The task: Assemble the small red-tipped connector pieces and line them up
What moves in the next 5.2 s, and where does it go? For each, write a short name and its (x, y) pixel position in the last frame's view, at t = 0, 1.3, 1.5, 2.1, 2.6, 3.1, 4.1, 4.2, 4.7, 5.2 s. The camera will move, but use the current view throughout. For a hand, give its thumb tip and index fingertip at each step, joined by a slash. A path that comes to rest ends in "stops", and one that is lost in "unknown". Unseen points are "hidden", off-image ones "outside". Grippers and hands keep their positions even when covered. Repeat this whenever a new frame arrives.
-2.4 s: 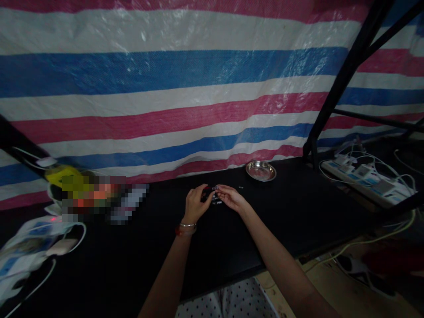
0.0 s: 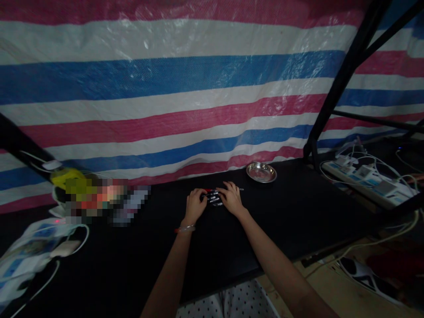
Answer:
red pen: (209, 191) (216, 179) (212, 183) (206, 186) (205, 190) stops
left hand: (205, 196)/(207, 194) (210, 191)/(206, 178) (209, 191)/(208, 179) (203, 190)/(205, 186) (200, 194)/(203, 189) (200, 194)/(203, 189) (195, 190)/(197, 188) (194, 190)/(195, 187) (187, 190)/(187, 185) (184, 191)/(184, 186)
right hand: (220, 194)/(216, 189) (225, 182)/(223, 182) (220, 185)/(218, 185) (225, 185)/(222, 181) (230, 182)/(227, 182) (228, 190)/(225, 189) (232, 187)/(230, 185) stops

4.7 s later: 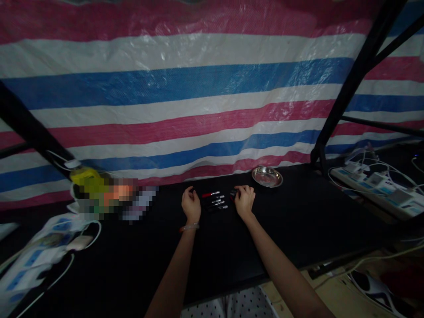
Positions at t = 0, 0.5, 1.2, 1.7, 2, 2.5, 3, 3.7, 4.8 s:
left hand: (194, 192)/(193, 187) (191, 192)/(190, 188) (201, 194)/(198, 187) (203, 193)/(202, 188) (200, 192)/(198, 187) (196, 193)/(195, 186) (213, 195)/(215, 195) (239, 209)/(244, 204) (235, 203)/(238, 199)
right hand: (239, 192)/(235, 188) (238, 192)/(234, 189) (228, 197)/(227, 195) (226, 197)/(226, 196) (218, 203)/(220, 202) (214, 213)/(219, 207) (214, 211)/(218, 206) (242, 190)/(243, 192) (243, 192)/(243, 189)

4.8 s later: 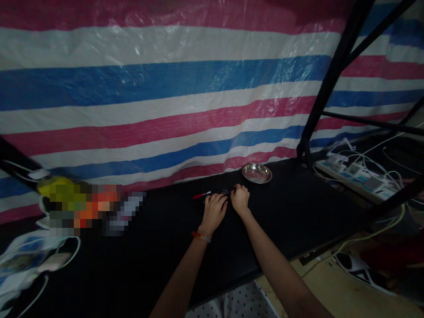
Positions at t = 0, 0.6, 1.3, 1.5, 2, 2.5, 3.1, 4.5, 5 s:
left hand: (226, 203)/(229, 198) (231, 204)/(235, 202) (222, 202)/(229, 191) (222, 202)/(229, 190) (223, 202)/(231, 193) (224, 200)/(229, 197) (223, 198)/(224, 197) (221, 201)/(216, 204) (223, 203)/(215, 206)
right hand: (235, 191)/(235, 188) (237, 190)/(235, 188) (231, 186)/(227, 185) (229, 189)/(224, 187) (226, 192)/(221, 186) (227, 187)/(224, 185) (226, 186)/(226, 187) (220, 189)/(219, 183) (225, 187)/(225, 180)

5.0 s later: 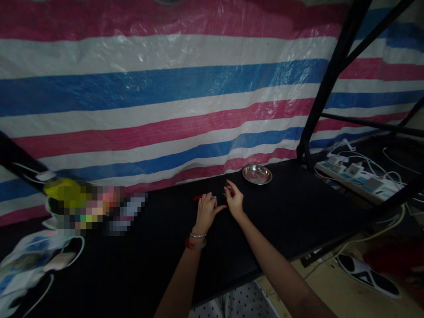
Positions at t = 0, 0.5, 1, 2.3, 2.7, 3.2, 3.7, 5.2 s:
black pen: (216, 199) (213, 196) hidden hidden (212, 196) (210, 192) (201, 205) hidden
left hand: (223, 204)/(216, 207) (214, 197)/(211, 201) (208, 200)/(211, 199) (209, 199)/(211, 200) (216, 197)/(214, 197) (202, 195)/(202, 196) (189, 192)/(188, 201) (225, 205)/(227, 203)
right hand: (226, 188)/(226, 181) (218, 194)/(214, 191) (212, 201)/(205, 197) (207, 204)/(202, 198) (218, 194)/(216, 191) (219, 189)/(219, 189) (211, 202)/(212, 199) (224, 195)/(224, 194)

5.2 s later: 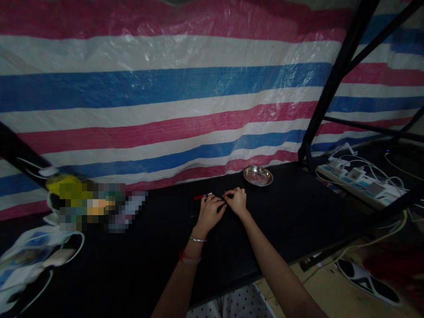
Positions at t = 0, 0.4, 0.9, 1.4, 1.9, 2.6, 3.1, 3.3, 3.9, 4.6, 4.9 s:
left hand: (225, 206)/(227, 204) (224, 207)/(228, 206) (221, 206)/(227, 201) (217, 198)/(221, 195) (216, 198)/(219, 195) (218, 198)/(219, 195) (218, 198)/(219, 194) (216, 197)/(217, 194) (203, 199)/(198, 192) (202, 199)/(204, 191) (204, 199)/(207, 192)
right hand: (224, 195)/(224, 195) (229, 188)/(227, 186) (226, 189)/(226, 187) (220, 192)/(220, 191) (221, 189)/(223, 187) (221, 189)/(222, 187) (220, 189)/(221, 187) (217, 192)/(217, 189) (219, 194)/(218, 190) (222, 190)/(222, 186) (222, 190)/(223, 185)

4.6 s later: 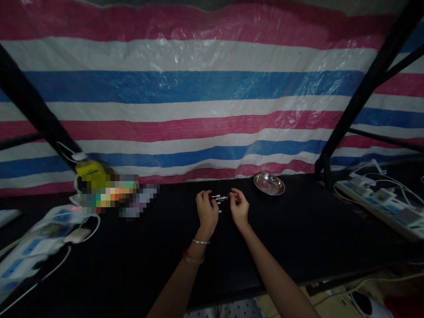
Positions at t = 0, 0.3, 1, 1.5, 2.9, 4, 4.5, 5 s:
black pen: (221, 198) (220, 196) (218, 195) (219, 195) (224, 198) (215, 202) (212, 203) (212, 203)
left hand: (211, 200)/(213, 192) (212, 199)/(216, 193) (211, 198)/(214, 192) (214, 198)/(217, 193) (228, 201)/(227, 196) (214, 202)/(211, 200) (203, 195)/(203, 199) (202, 194)/(202, 199)
right hand: (231, 193)/(231, 189) (232, 193)/(232, 188) (226, 197)/(222, 194) (228, 194)/(224, 193) (230, 192)/(230, 191) (222, 199)/(224, 198) (219, 207)/(219, 205) (215, 213)/(215, 208)

